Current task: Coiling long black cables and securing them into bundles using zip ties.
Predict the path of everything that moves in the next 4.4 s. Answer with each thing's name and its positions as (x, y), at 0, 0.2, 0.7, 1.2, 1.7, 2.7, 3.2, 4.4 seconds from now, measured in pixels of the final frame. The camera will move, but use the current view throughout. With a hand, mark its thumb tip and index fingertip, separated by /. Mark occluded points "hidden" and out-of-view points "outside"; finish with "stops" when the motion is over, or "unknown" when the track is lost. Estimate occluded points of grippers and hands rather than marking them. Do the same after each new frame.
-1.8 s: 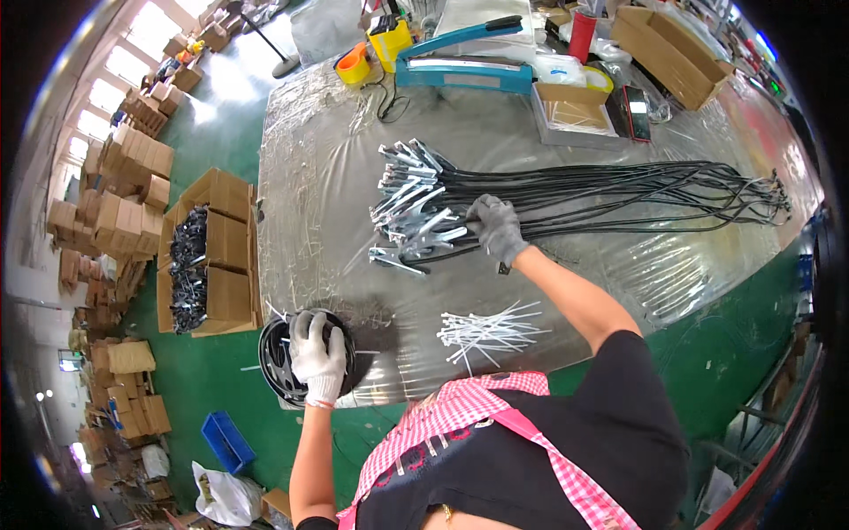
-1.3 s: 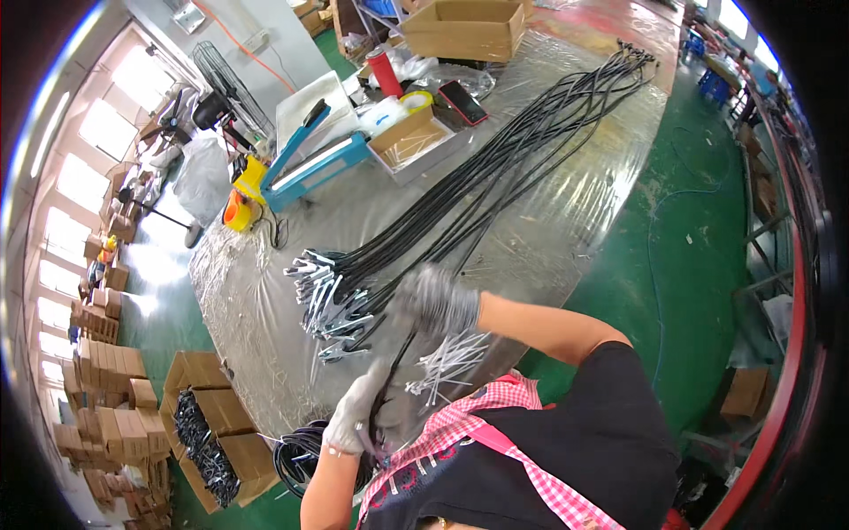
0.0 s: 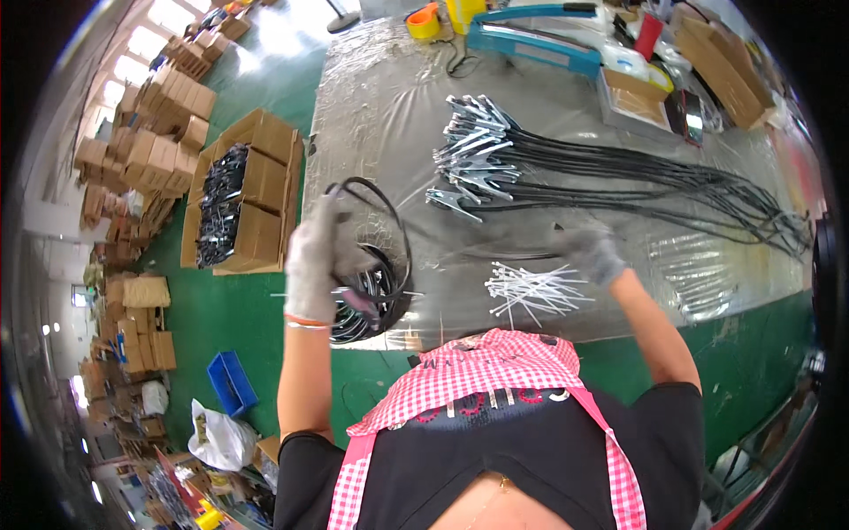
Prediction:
black cable with metal clamp: (385, 238) (430, 250) (384, 263) (436, 261) (449, 274) (434, 273) (442, 268) (447, 283)
white zip tie: hidden hidden hidden hidden (534, 283) (429, 271) (437, 257) (450, 257)
left hand: (332, 203)/(348, 214) (421, 217)/(443, 230) (372, 218)/(389, 217) (443, 266)/(438, 292) (456, 279)/(454, 301) (439, 275)/(445, 266) (453, 279)/(451, 256) (455, 286)/(461, 264)
right hand: (572, 254)/(564, 246) (452, 225)/(438, 214) (510, 241)/(503, 228) (477, 245)/(482, 242) (532, 293)/(538, 283) (464, 270)/(465, 238) (449, 276)/(459, 253) (455, 264)/(468, 252)

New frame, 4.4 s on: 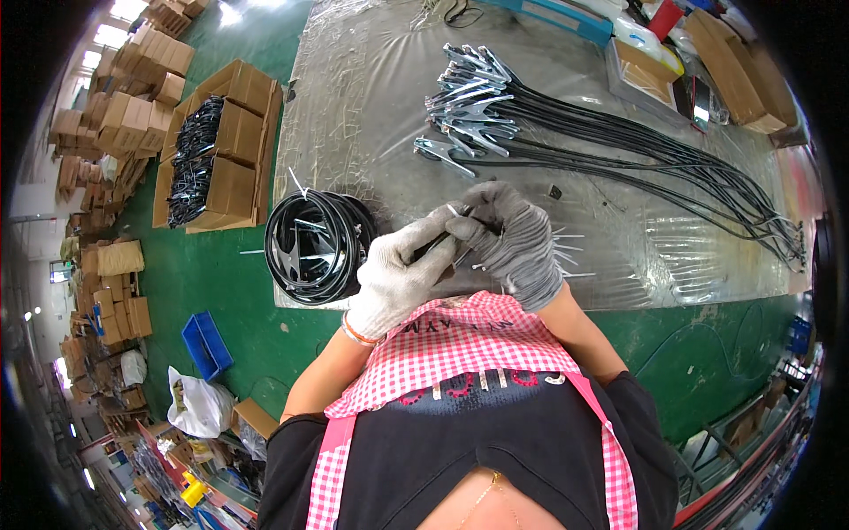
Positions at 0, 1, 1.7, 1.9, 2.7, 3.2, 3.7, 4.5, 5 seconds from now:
black cable with metal clamp: (443, 241) (276, 225) (275, 261) (269, 262) (317, 243) stops
black cable with metal clamp: hidden hidden hidden hidden (587, 168) (539, 184) (539, 174) (545, 173) (448, 151)
white zip tie: (456, 211) (260, 146) (229, 261) (235, 269) (259, 295) stops
left hand: (451, 245)/(458, 220) (247, 245)/(289, 236) (284, 256)/(270, 243) (287, 233)/(262, 209) (376, 326)/(385, 323) (428, 203)/(433, 190) (460, 192)/(470, 202) (487, 194)/(503, 185) (393, 144)/(402, 163)
right hand: (453, 220)/(469, 207) (403, 271)/(397, 279) (340, 237)/(361, 230) (351, 232)/(361, 184) (534, 160)/(540, 146) (492, 209)/(478, 193) (548, 218)/(554, 197) (551, 176)/(553, 167) (596, 186)/(600, 163)

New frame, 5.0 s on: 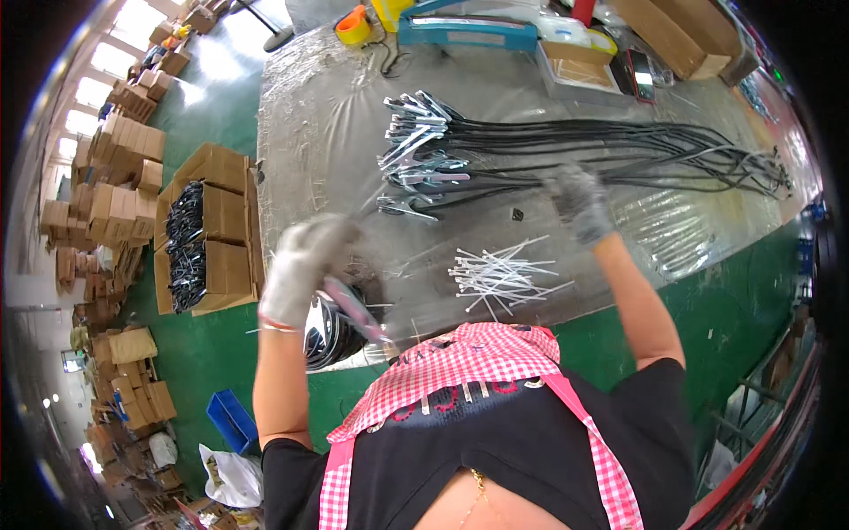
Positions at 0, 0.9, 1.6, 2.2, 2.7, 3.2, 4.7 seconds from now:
black cable with metal clamp: (398, 212) (376, 267) (326, 273) (400, 296) (403, 302) stops
white zip tie: hidden hidden hidden hidden hidden (505, 255) (387, 301)
left hand: (341, 227)/(357, 237) (334, 239)/(359, 259) (232, 255)/(258, 256) (355, 280)/(381, 301) (419, 326)/(417, 304) (400, 300)/(403, 305) (414, 302)/(420, 279)
right hand: (550, 197)/(547, 175) (468, 191)/(451, 175) (533, 176)/(521, 159) (432, 265)/(428, 244) (512, 239)/(515, 231) (501, 257)/(494, 247) (420, 295)/(413, 248)

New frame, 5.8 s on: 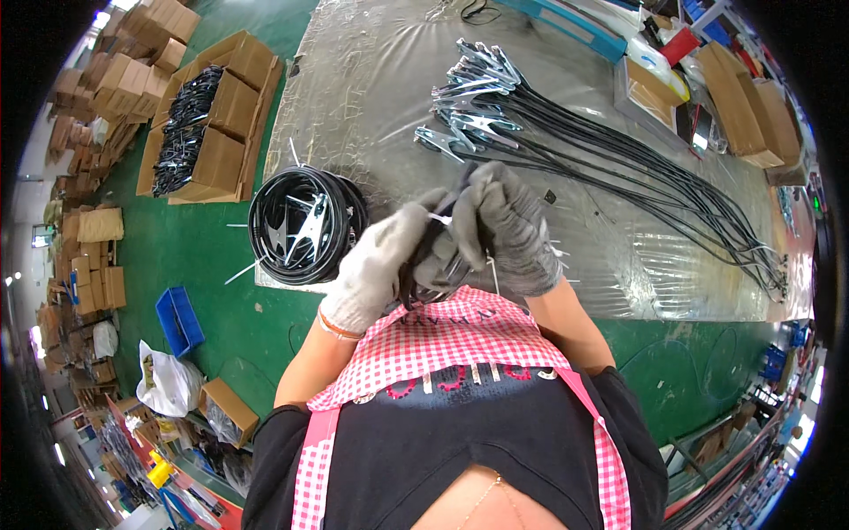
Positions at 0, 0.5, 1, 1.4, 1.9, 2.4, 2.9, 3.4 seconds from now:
black cable with metal clamp: (444, 238) (369, 258) (290, 219) (290, 223) stops
black cable with metal clamp: hidden hidden hidden hidden hidden (570, 177) (488, 169) (453, 154)
white zip tie: (442, 220) (334, 295) (265, 148) (271, 154) (292, 143) stops
left hand: (427, 216)/(439, 192) (310, 229)/(341, 211) (255, 229)/(252, 215) (282, 207)/(259, 178) (335, 192)/(322, 160) (468, 235)/(459, 210) (490, 156)/(476, 168) (466, 135)/(461, 145)
right hand: (473, 222)/(466, 221) (415, 240)/(418, 199) (325, 185)/(343, 161) (337, 182)/(363, 177) (359, 190)/(363, 170) (518, 157)/(522, 148) (512, 155)/(517, 140) (522, 180)/(529, 183)

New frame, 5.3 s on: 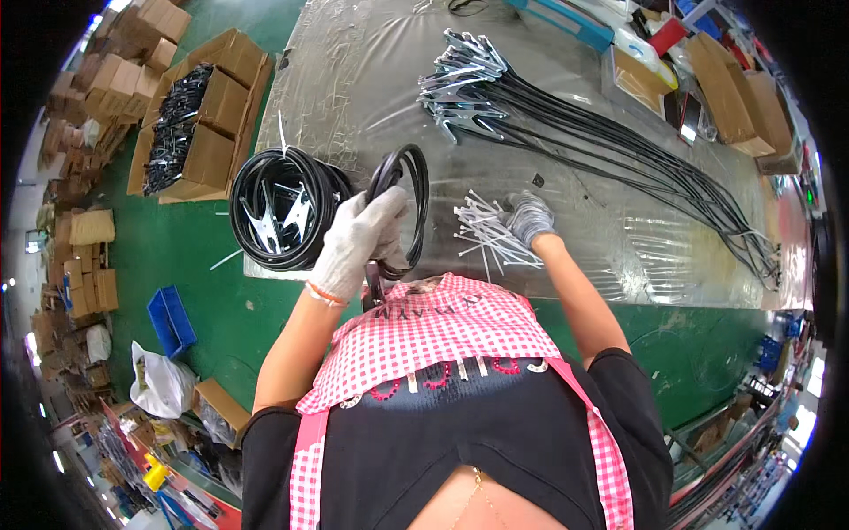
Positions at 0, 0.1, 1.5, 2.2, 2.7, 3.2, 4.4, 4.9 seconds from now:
black cable with metal clamp: (398, 212) (405, 216) (422, 209) (424, 210) (421, 221) (416, 221) (272, 214) (288, 203)
white zip tie: (281, 132) (281, 132) (281, 132) (281, 132) (281, 132) (281, 132) (281, 132) (297, 122)
white zip tie: hidden (504, 212) (451, 188) (430, 204) (424, 193) (412, 202) (294, 267) (304, 260)
left hand: (404, 197)/(401, 216) (410, 201)/(408, 218) (432, 217)/(435, 202) (432, 222)/(433, 200) (436, 227)/(443, 206) (404, 188)/(422, 187) (241, 230)/(223, 226) (236, 216)/(232, 201)
right hand: (498, 208)/(504, 202) (501, 211)/(504, 205) (446, 208)/(466, 159) (438, 218)/(440, 168) (431, 198)/(426, 172) (434, 196)/(431, 197) (310, 163)/(313, 138) (321, 158)/(326, 140)

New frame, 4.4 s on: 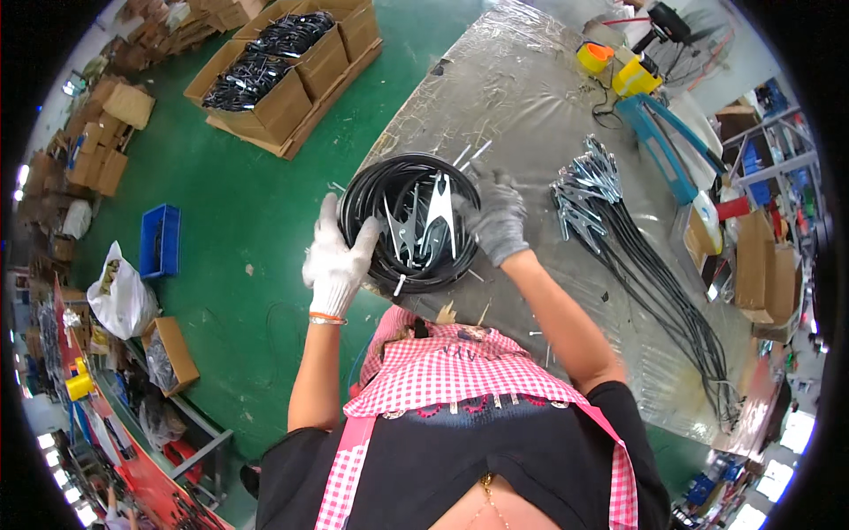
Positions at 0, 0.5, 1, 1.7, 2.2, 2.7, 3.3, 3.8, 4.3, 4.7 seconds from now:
stack of coiled black cables: (409, 225) (425, 222) (396, 238) (452, 82) (466, 76) stops
black cable with metal clamp: (409, 223) (424, 220) (400, 232) (450, 81) (464, 68) stops
black cable with metal clamp: hidden hidden hidden (625, 278) (615, 252) (572, 259) (526, 238) (505, 219) (550, 279) (548, 284)
white zip tie: (476, 154) (484, 155) (453, 171) (503, 41) hidden hidden hidden hidden hidden hidden
white zip tie: (399, 285) (406, 280) (364, 314) (417, 108) hidden hidden hidden hidden hidden hidden
left hand: (369, 220)/(339, 200) (359, 199)/(356, 178) (420, 284)/(400, 271) (463, 143)/(415, 107) (570, 193)/(560, 188) (534, 153)/(524, 163) (572, 181)/(556, 209) (528, 176)/(541, 206) (585, 264)/(563, 295) (553, 283)/(541, 299)
right hand: (459, 194)/(471, 171) (470, 195)/(473, 177) (601, 274)/(609, 267) (606, 244)/(613, 240) (562, 230)/(569, 210) (580, 288)/(581, 289) (578, 299)/(574, 291) (582, 301)/(571, 287) (548, 271)/(553, 266) (557, 312)/(562, 309)

